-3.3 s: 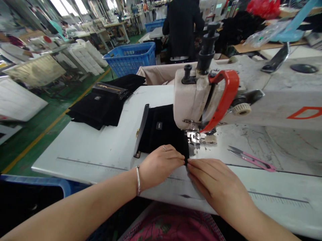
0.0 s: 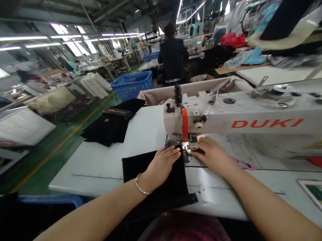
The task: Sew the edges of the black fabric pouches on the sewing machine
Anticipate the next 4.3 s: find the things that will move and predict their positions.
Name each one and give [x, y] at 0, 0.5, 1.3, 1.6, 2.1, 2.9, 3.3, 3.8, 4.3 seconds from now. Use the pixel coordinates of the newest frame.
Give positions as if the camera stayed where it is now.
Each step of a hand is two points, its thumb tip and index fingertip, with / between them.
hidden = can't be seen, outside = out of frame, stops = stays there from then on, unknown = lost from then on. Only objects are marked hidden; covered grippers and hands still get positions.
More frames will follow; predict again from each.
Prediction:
black fabric pouch with leather strip: [155, 182] [157, 180] [156, 170] [156, 168] [159, 151] [160, 136] [160, 141] [159, 135] [157, 136]
left hand: [173, 161]/[184, 154] [173, 158]/[183, 152] [184, 204]/[186, 183] [183, 202]/[186, 185] [180, 176]/[184, 167] [175, 156]/[179, 152] [179, 157]/[182, 157] [179, 150]/[181, 151] [177, 149]/[180, 149]
right hand: [194, 152]/[195, 151] [189, 163]/[182, 160] [195, 193]/[198, 201] [194, 188]/[187, 183] [188, 173]/[181, 168] [193, 150]/[193, 151] [188, 160]/[185, 158] [188, 154]/[184, 152] [188, 152]/[183, 149]

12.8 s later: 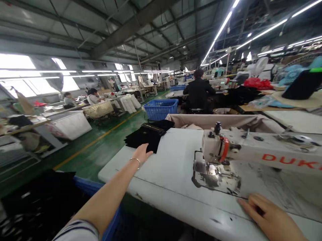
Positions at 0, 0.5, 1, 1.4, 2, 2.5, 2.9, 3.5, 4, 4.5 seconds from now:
black fabric pouch with leather strip: [144, 137] [146, 137] [158, 144] [171, 177] [193, 202] [201, 212] [201, 212] [200, 212] [197, 212] [196, 212]
left hand: [153, 149]/[150, 143] [151, 145]/[149, 143] [163, 150]/[164, 146] [184, 175]/[182, 166] [195, 198]/[194, 187] [191, 198]/[191, 196] [189, 199]/[189, 200] stops
right hand: [243, 207]/[255, 216] [242, 205]/[254, 215] [243, 204]/[252, 213] [203, 217]/[198, 200] [213, 208]/[210, 204] [217, 216]/[214, 215] [216, 215]/[213, 206] [212, 215]/[213, 219] [208, 213]/[209, 213] [209, 212]/[208, 215]

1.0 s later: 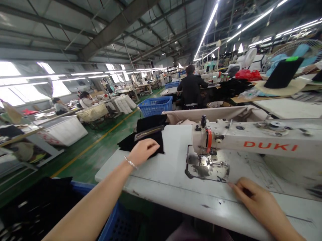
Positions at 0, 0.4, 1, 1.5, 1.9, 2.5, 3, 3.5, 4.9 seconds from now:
black fabric pouch with leather strip: [149, 142] [165, 172] [179, 191] [185, 199] [185, 199] [184, 199] [181, 199] [180, 200] [183, 172]
left hand: [155, 147]/[156, 144] [177, 169]/[175, 161] [181, 188]/[182, 178] [178, 188]/[178, 187] [177, 189]/[177, 191] [177, 190]/[176, 192] [175, 190]/[177, 190] [176, 191]/[177, 191] [197, 167]/[202, 164]
right hand: [230, 189]/[238, 196] [194, 205]/[190, 190] [199, 195]/[197, 192] [201, 201]/[198, 200] [200, 201]/[197, 193] [196, 201]/[197, 204] [192, 199]/[192, 199] [193, 198]/[192, 202] [207, 177]/[200, 174]

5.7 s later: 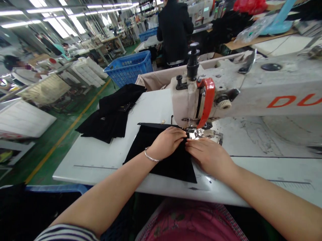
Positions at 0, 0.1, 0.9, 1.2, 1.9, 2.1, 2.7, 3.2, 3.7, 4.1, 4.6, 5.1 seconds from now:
black fabric pouch with leather strip: [161, 153] [161, 152] [162, 149] [162, 150] [162, 149] [161, 149] [161, 143] [162, 143] [162, 142] [161, 134] [160, 121] [160, 117]
left hand: [183, 139]/[189, 136] [183, 138]/[189, 137] [178, 176]/[193, 160] [171, 155]/[178, 148] [182, 169]/[190, 164] [185, 171]/[191, 166] [187, 160]/[192, 157] [187, 170]/[193, 169] [188, 173]/[196, 172] [185, 160]/[191, 160] [182, 139]/[188, 140] [181, 132]/[186, 134]
right hand: [193, 152]/[185, 151] [194, 151]/[186, 151] [206, 141]/[207, 137] [199, 187]/[198, 172] [200, 187]/[194, 187] [199, 187]/[193, 187] [197, 172]/[192, 171] [200, 178]/[195, 177] [203, 178]/[198, 178] [199, 172]/[191, 163] [195, 156]/[190, 147] [195, 152]/[189, 146]

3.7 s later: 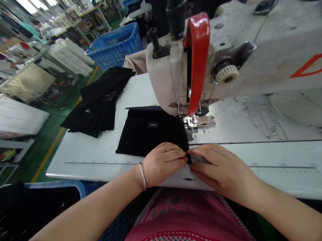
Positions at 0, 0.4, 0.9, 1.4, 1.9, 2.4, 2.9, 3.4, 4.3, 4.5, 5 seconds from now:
black fabric pouch with leather strip: [153, 133] [152, 124] [150, 109] [150, 105] [148, 109] [139, 130] [174, 179] [169, 168] [159, 159] [158, 159] [158, 162]
left hand: [183, 164]/[191, 163] [179, 151]/[186, 151] [176, 128]/[182, 128] [175, 121]/[181, 122] [171, 122]/[180, 122] [169, 126]/[177, 123] [177, 142]/[184, 133] [173, 136]/[183, 128] [140, 186]/[149, 180] [140, 187]/[150, 179] [149, 202]/[162, 190]
right hand: [198, 169]/[193, 169] [194, 163]/[186, 154] [190, 146]/[185, 136] [190, 142]/[184, 135] [191, 140]/[185, 138] [201, 132]/[200, 127] [197, 129]/[197, 126] [193, 142]/[186, 137] [189, 164]/[190, 141] [176, 148]/[180, 141] [177, 192]/[179, 168]

